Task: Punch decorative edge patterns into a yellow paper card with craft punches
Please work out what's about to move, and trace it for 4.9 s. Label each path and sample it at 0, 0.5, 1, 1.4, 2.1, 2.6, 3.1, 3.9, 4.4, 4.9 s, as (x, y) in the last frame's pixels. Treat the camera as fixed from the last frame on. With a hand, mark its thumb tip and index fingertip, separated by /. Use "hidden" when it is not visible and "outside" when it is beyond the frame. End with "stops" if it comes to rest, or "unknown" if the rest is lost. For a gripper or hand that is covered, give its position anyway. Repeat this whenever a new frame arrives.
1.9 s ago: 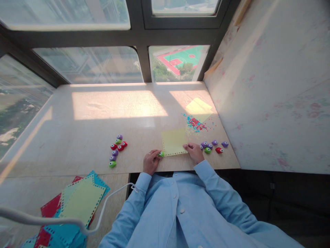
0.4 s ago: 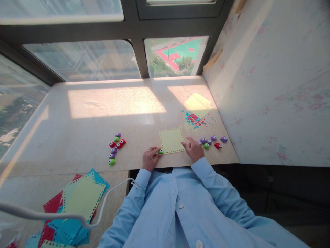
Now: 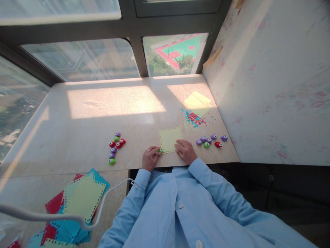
left hand: (160, 152)/(161, 148) (162, 152)/(162, 148) (163, 152)/(161, 148) (162, 152)/(161, 148) (161, 150)/(161, 148) (161, 150)/(162, 149) (160, 149)/(160, 146) (165, 145)/(159, 151) stops
right hand: (176, 149)/(174, 146) (176, 149)/(174, 146) (179, 147)/(176, 145) (180, 146)/(178, 143) (179, 148)/(176, 146) (177, 149)/(175, 146) (179, 147)/(177, 145) (181, 145)/(178, 144) (183, 144)/(180, 143) (185, 144)/(181, 144)

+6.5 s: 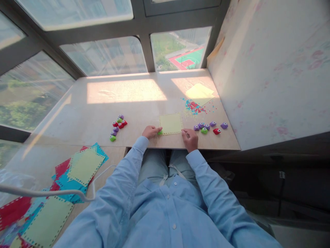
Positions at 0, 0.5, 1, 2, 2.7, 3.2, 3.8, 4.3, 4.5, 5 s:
green craft punch: (160, 132) (160, 132) (160, 132) (156, 133) (154, 130) (165, 133) (179, 135) (191, 131) (190, 131) (187, 130)
left hand: (163, 128)/(155, 134) (162, 129)/(158, 131) (162, 130)/(158, 131) (158, 127)/(156, 130) (154, 127)/(155, 128) (166, 133)/(165, 131) (176, 136)/(181, 135) (179, 134)/(178, 126) (179, 134)/(178, 128) (179, 132)/(177, 130)
right hand: (184, 131)/(181, 132) (184, 131)/(182, 132) (184, 131)/(181, 131) (181, 133)/(178, 132) (182, 133)/(179, 132) (180, 136)/(178, 134) (180, 139)/(182, 134) (192, 133)/(191, 127) (193, 132)/(189, 129) (188, 132)/(185, 127)

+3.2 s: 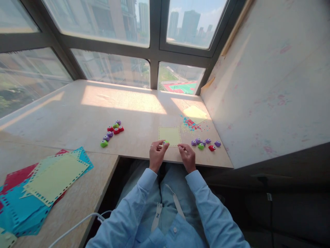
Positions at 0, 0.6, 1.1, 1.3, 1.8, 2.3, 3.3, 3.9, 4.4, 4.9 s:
green craft punch: (166, 143) (180, 146) (189, 145) (188, 146) (185, 144) stops
left hand: (167, 143)/(165, 141) (178, 147)/(182, 147) (178, 146)/(178, 138) (178, 147)/(176, 141) (177, 145)/(175, 143) (177, 145)/(175, 143) (178, 146)/(176, 144) (178, 147)/(176, 143) (178, 145)/(176, 141) (175, 143)/(176, 141)
right hand: (180, 147)/(178, 146) (181, 150)/(181, 146) (191, 147)/(189, 141) (191, 147)/(187, 143) (187, 145)/(183, 141) (186, 146)/(182, 142) (185, 146)/(182, 141) (183, 144)/(184, 141) (181, 146)/(185, 145) (184, 144)/(184, 142)

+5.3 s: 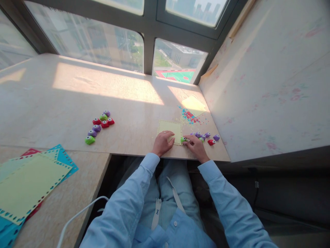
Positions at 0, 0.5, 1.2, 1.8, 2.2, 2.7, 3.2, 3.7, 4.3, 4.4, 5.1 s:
left hand: (173, 139)/(175, 136) (172, 139)/(175, 136) (176, 142)/(177, 140) (176, 142)/(178, 140) (176, 142)/(178, 139) (170, 135)/(173, 134) (166, 134)/(168, 133) stops
right hand: (184, 141)/(183, 137) (184, 143)/(184, 140) (185, 142)/(183, 140) (185, 142)/(183, 140) (185, 142)/(184, 140) (189, 139)/(188, 138) (183, 137)/(186, 138) (182, 138)/(186, 140) (182, 139)/(187, 140) (182, 139)/(187, 141) (187, 138)/(190, 140)

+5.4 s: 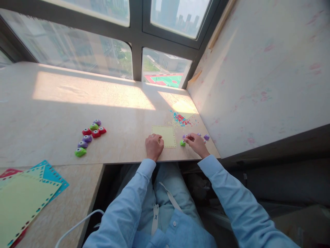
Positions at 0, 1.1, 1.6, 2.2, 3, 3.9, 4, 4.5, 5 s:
green craft punch: (183, 143) (188, 137) (186, 139) (194, 147) hidden hidden hidden hidden (194, 146)
right hand: (184, 139)/(185, 140) (190, 134)/(189, 137) (189, 137)/(188, 138) (195, 146)/(194, 145) (189, 144)/(189, 147) (189, 144)/(188, 146) (189, 144)/(188, 146) (189, 143)/(189, 145) (189, 129)/(189, 130)

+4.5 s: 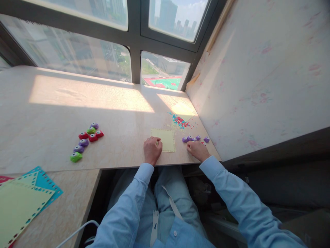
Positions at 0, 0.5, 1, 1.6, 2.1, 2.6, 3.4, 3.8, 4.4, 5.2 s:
right hand: (189, 146)/(189, 148) (189, 132)/(188, 133) (188, 126)/(188, 127) (183, 139)/(182, 141) (182, 139)/(182, 141) (186, 129)/(185, 130) (182, 146)/(181, 143) (178, 152)/(177, 145) (178, 147)/(178, 147) (176, 146)/(175, 148)

